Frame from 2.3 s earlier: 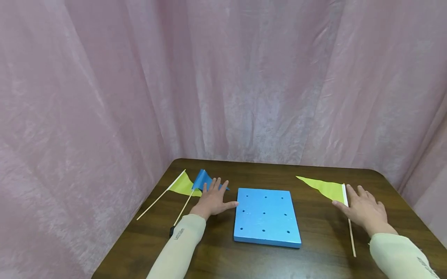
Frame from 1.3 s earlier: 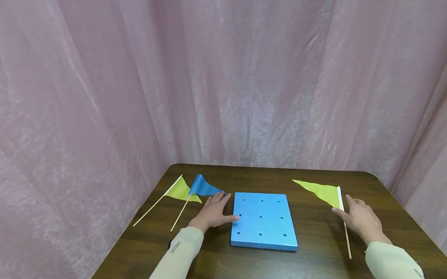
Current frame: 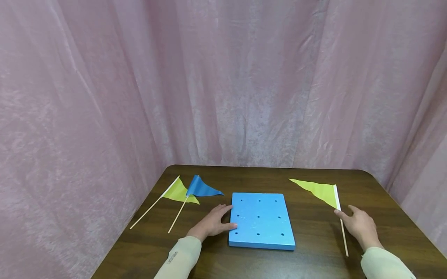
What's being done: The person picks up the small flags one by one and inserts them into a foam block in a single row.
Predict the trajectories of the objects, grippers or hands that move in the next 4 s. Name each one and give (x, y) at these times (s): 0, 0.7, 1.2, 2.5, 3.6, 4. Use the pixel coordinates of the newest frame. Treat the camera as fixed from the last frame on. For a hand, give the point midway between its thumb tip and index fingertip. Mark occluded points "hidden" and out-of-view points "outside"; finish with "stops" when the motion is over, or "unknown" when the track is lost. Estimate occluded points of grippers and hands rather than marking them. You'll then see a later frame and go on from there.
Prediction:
right hand: (341, 206) (343, 214) (340, 219) (338, 224) (341, 222) (339, 220)

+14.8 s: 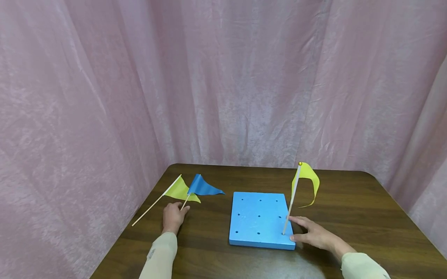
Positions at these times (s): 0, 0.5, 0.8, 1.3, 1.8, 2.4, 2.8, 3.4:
blue pennant flag: (196, 186) (196, 186) (196, 186) (196, 186) (198, 181) (205, 173) (212, 166) hidden
left hand: (182, 205) (180, 208) (180, 208) (180, 210) (182, 204) (191, 196) (200, 193) unknown

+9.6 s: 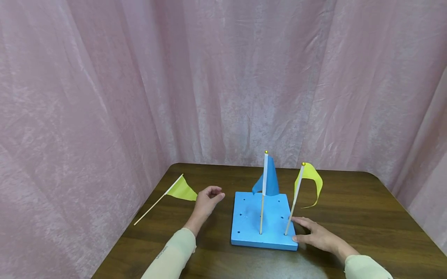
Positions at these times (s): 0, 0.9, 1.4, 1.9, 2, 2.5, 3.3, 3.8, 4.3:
yellow pennant flag: (177, 189) (177, 189) (177, 189) (178, 189) (177, 189) (176, 187) (177, 181) (190, 157) hidden
left hand: (221, 192) (163, 195) (156, 202) (154, 202) (154, 203) (154, 205) (155, 204) (183, 185) unknown

